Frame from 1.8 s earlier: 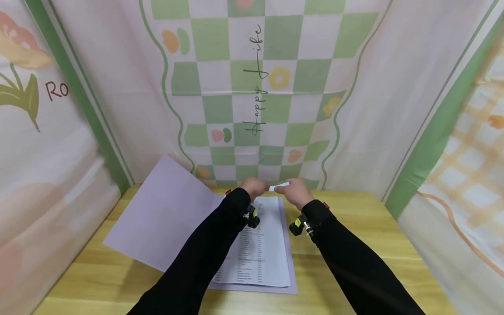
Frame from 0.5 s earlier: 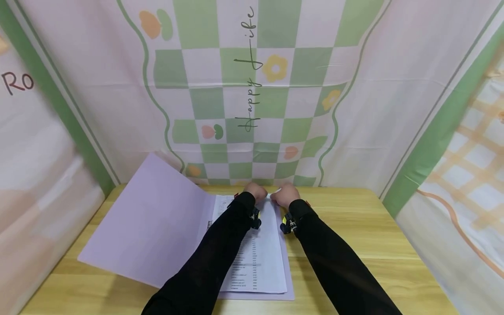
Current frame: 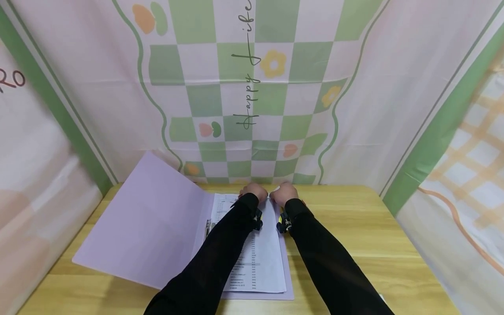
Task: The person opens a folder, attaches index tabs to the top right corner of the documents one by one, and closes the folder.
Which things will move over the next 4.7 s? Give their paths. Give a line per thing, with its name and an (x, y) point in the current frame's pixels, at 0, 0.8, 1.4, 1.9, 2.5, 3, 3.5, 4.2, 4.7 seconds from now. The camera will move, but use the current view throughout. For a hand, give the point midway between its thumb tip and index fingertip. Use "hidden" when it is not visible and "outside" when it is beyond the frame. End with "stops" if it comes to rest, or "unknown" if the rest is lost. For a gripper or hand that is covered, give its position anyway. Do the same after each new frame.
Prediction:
left hand: (270, 197) (270, 195) (270, 197) (270, 197) (269, 199) (266, 205) (269, 210) (263, 236) (262, 269)
right hand: (284, 197) (283, 198) (284, 196) (284, 194) (288, 195) (302, 204) unknown

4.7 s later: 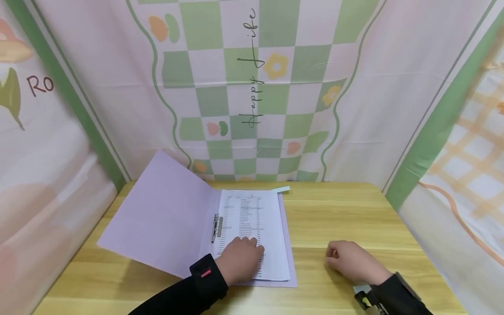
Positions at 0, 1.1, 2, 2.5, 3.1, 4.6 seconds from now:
light blue index tab: (280, 190) (280, 190) (280, 190) (277, 185) hidden (199, 179)
printed white document page: (250, 232) (251, 230) (249, 231) (248, 231) (247, 230) (217, 232)
left hand: (267, 259) (280, 250) (276, 247) (278, 240) (275, 240) (207, 240)
right hand: (335, 261) (294, 247) (290, 238) (280, 240) (279, 246) (279, 251)

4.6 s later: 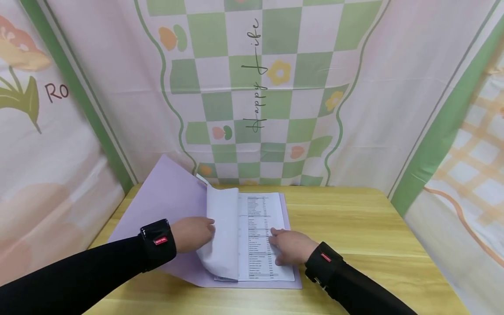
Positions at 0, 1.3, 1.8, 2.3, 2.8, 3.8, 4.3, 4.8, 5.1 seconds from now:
light blue index tab: (203, 180) (178, 170) stops
printed white document page: (220, 233) (202, 225) (197, 224) stops
left hand: (211, 240) (193, 239) (207, 248) (249, 285) stops
right hand: (281, 254) (280, 252) (280, 252) (281, 252) (244, 252) (236, 213) (237, 200) (245, 207) (266, 223)

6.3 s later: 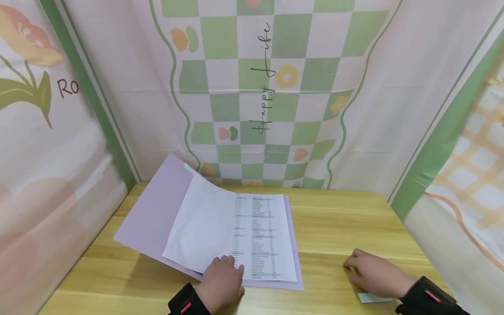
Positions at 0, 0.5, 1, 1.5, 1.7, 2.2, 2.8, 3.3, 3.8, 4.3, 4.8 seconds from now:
light blue pad of index tabs: (375, 297) (374, 297) (372, 295) (364, 246) (343, 225) (294, 219) (275, 236) (279, 238) (274, 238) stops
left hand: (251, 284) (252, 281) (253, 281) (252, 278) (259, 268) (275, 245) (282, 236) (280, 239) stops
right hand: (354, 276) (383, 304) (385, 299) (376, 255) (355, 235) (305, 226) (285, 242) (286, 244) stops

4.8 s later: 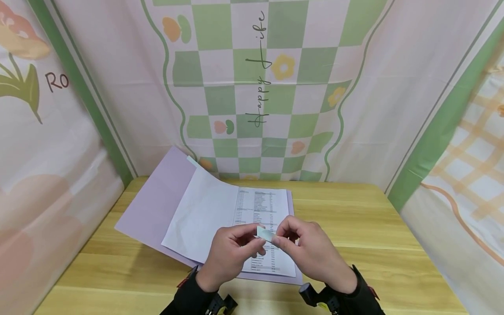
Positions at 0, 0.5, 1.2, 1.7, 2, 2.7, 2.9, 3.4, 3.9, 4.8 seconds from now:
light blue index tab: hidden hidden (280, 230) (337, 226) (363, 226) (370, 233) (370, 235) (369, 238) (366, 238) (362, 232)
light blue pad of index tabs: (266, 234) (265, 234) (254, 224) (228, 230) (259, 237) (328, 295) (338, 296) (353, 281) (366, 276) (367, 275)
left hand: (275, 236) (274, 237) (255, 226) (229, 232) (257, 252) (328, 308) (332, 313) (345, 313) (367, 310) (349, 284)
right hand: (283, 241) (283, 242) (300, 239) (356, 235) (383, 236) (392, 244) (391, 245) (390, 248) (386, 249) (377, 237)

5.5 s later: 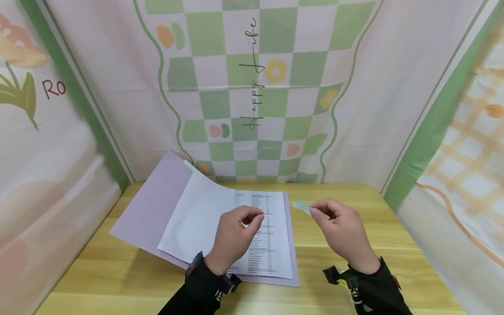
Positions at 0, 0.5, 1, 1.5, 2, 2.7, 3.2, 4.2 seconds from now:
light blue index tab: (302, 207) (277, 214) (276, 213) (280, 218) (288, 198) (287, 179) (283, 185) (281, 191)
left hand: (273, 218) (271, 214) (266, 217) (270, 220) (275, 204) (284, 187) (285, 194) (286, 198)
right hand: (322, 212) (293, 216) (286, 217) (281, 223) (289, 205) (293, 183) (289, 191) (289, 196)

